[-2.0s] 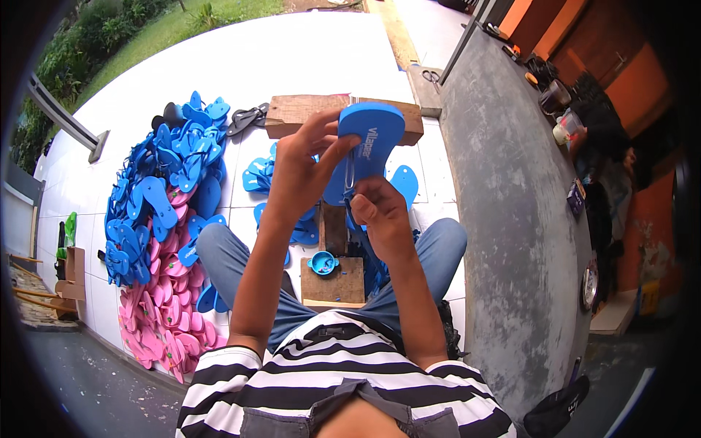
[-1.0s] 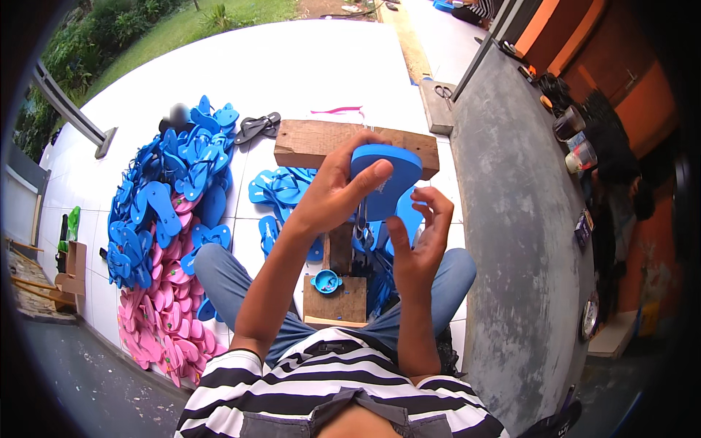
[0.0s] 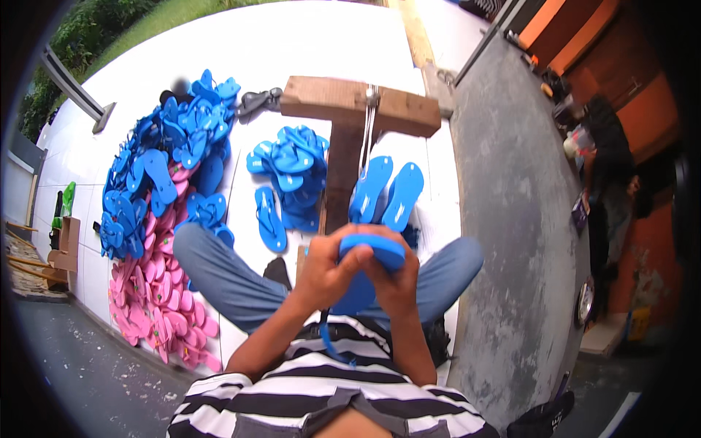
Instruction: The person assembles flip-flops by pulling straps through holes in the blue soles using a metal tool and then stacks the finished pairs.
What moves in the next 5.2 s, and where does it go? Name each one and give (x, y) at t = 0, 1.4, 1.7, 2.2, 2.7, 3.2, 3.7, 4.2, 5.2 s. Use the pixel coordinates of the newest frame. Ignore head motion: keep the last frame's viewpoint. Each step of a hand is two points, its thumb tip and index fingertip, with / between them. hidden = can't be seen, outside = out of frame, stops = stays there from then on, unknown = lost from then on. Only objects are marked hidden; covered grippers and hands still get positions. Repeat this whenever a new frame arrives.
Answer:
blue flip-flop: (364, 268) (348, 216) (345, 201) (340, 166) (354, 160) (353, 164) (341, 181) (356, 119) (349, 125)
left hand: (368, 250)/(376, 238) (353, 231)/(332, 198) (357, 227)/(334, 194) (365, 186)/(330, 134) (367, 168)/(344, 118) (361, 171)/(344, 133) (359, 189)/(328, 158) (366, 115)/(331, 76) (368, 214)/(373, 202)
right hand: (354, 247)/(363, 218) (368, 223)/(376, 205) (367, 211)/(379, 195) (357, 204)/(374, 193) (365, 187)/(378, 186) (367, 182)/(380, 172) (370, 192)/(379, 185) (372, 134)/(377, 141) (385, 185)/(379, 177)

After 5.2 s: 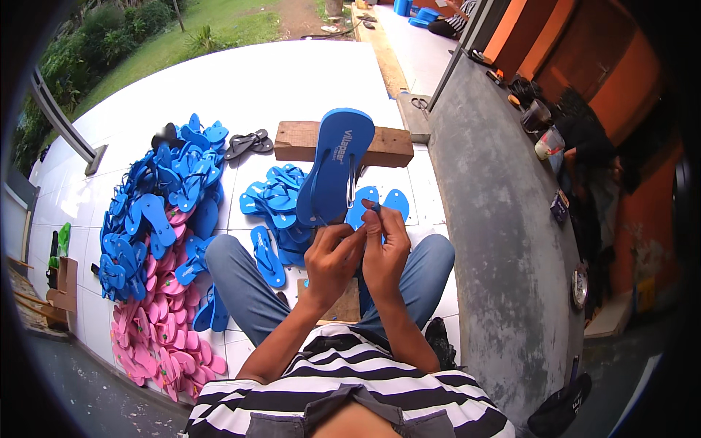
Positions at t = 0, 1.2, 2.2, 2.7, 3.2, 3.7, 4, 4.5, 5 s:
blue flip-flop: (334, 164) (334, 188) (347, 326) (344, 314) (325, 300) (299, 321) (278, 322) (232, 277) (249, 258)
left hand: (359, 241)/(363, 230) (330, 176)/(327, 165) (353, 350)/(345, 339) (353, 336)/(342, 319) (334, 310)/(316, 294) (303, 326)/(295, 311) (253, 323)/(249, 312) (188, 280)/(187, 275) (236, 297)/(242, 285)
right hand: (371, 214)/(366, 208) (358, 209)/(351, 213) (350, 317)/(353, 295) (348, 308)/(354, 285) (340, 296)/(341, 276) (326, 316)/(320, 311) (312, 287)/(313, 287) (273, 276)/(277, 263) (270, 282)/(283, 265)

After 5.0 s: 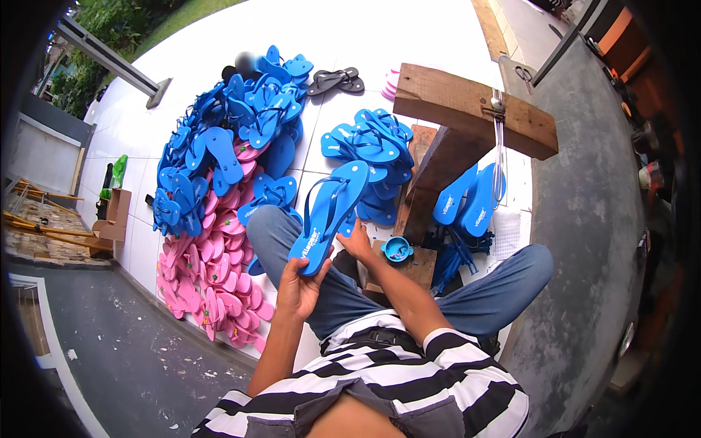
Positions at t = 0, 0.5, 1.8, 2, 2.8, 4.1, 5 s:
blue flip-flop: (329, 214) (327, 192) (369, 181) (365, 187) (374, 225) (371, 143) hidden
blue flip-flop: (347, 222) (354, 210) (413, 236) (409, 255) (402, 220) (396, 150) (396, 150)
blue flip-flop sole: (456, 195) (456, 195) (456, 195) (456, 195) (456, 195) (456, 195) (447, 222)
left hand: (306, 258)/(314, 242) (323, 217)/(332, 203) (341, 208)/(370, 205) (334, 208)/(366, 205) (367, 224)/(390, 226) (378, 165)/(359, 160) (431, 223)/(421, 201)
right hand: (339, 232)/(357, 216) (367, 207)/(371, 206) (411, 301)/(404, 297) (415, 314)/(407, 309) (413, 278)/(412, 269) (415, 237)/(428, 221) (416, 264)/(460, 237)

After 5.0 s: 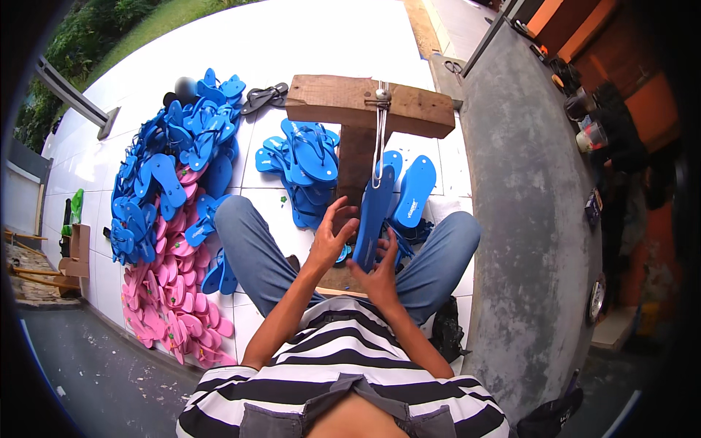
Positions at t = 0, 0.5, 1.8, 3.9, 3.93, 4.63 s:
blue flip-flop sole: (373, 217) (367, 215) (354, 110) stops
blue flip-flop sole: (414, 192) (414, 192) (414, 192) (379, 214) (380, 210) (380, 139)
left hand: (356, 219)/(346, 200) (362, 231)/(354, 201) (330, 169)/(308, 145) (372, 208)/(362, 178) (374, 206)/(361, 174) (365, 150)/(337, 120)
right hand: (350, 261)/(391, 230) (380, 230)/(394, 214) (396, 172)/(411, 173) (383, 211)/(403, 173) (384, 210)/(406, 169) (387, 155)/(434, 143)

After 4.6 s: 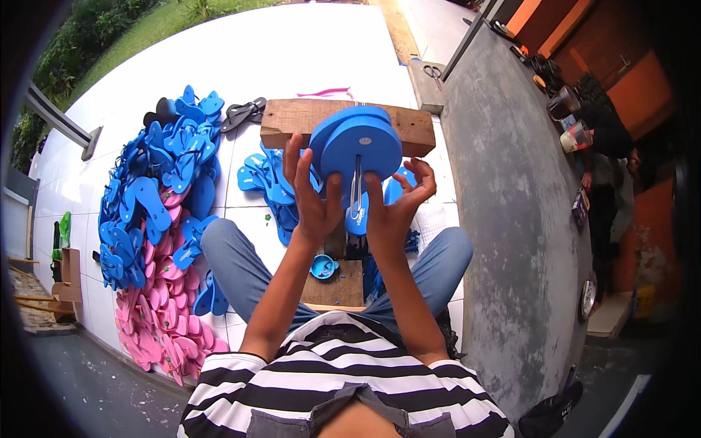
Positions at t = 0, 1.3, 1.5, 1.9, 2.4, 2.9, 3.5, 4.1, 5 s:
blue flip-flop strap: hidden (390, 263) (364, 242) (336, 240) (232, 213) (325, 258) (347, 265) (353, 281) (298, 258)
left hand: (344, 174)/(313, 146) (382, 267)/(385, 253) (365, 248)/(366, 240) (310, 226)/(321, 227) (217, 215)/(232, 206) (326, 255)/(332, 249) (324, 269)/(330, 273) (346, 288)/(346, 289) (305, 249)/(307, 247)
right hand: (367, 177)/(414, 161) (392, 271)/(395, 256) (379, 263)/(387, 243) (363, 260)/(364, 255) (361, 266)/(368, 269) (368, 257)/(372, 248) (364, 263)/(358, 276) (384, 243)/(369, 251) (319, 282)/(317, 286)

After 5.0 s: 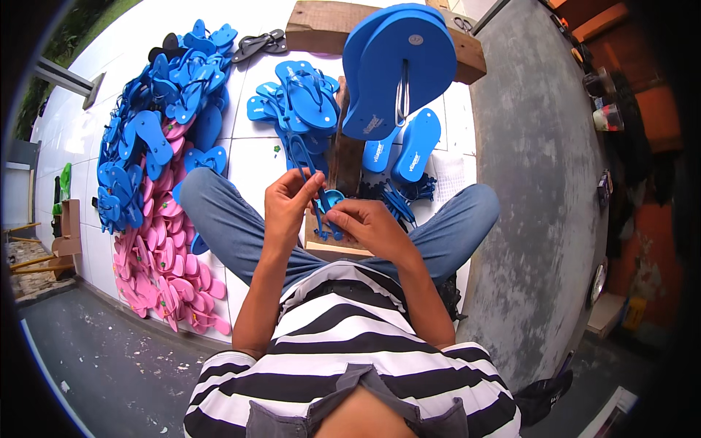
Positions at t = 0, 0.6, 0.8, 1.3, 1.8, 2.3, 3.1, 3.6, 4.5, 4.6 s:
blue flip-flop sole: (402, 74) (402, 74) (402, 74) (402, 74) (397, 79) (397, 79) (403, 84) (375, 241) (404, 164) (429, 161)
blue flip-flop strap: (310, 186) (339, 183) (364, 188) (403, 125) (481, 224) (482, 214) (412, 145) (352, 291) (347, 233) (372, 234)
blue flip-flop strap: (319, 208) (330, 210) (351, 242) (343, 242) stops
left hand: (319, 176)/(321, 175) (346, 189)/(349, 187) (372, 214)/(370, 207) (359, 149)/(362, 131) (383, 37)/(397, 3) (396, 47)/(408, 13) (391, 63)/(400, 43) (360, 227)/(358, 202) (320, 182)/(308, 152) (325, 174)/(319, 147)
right hand: (332, 215)/(328, 220) (357, 175)/(356, 168) (369, 174)/(368, 155) (402, 140)/(406, 129) (403, 145)/(407, 140) (409, 121)/(415, 117) (414, 70)/(410, 64) (378, 227)/(398, 209) (446, 169)/(420, 146) (446, 172)/(433, 148)

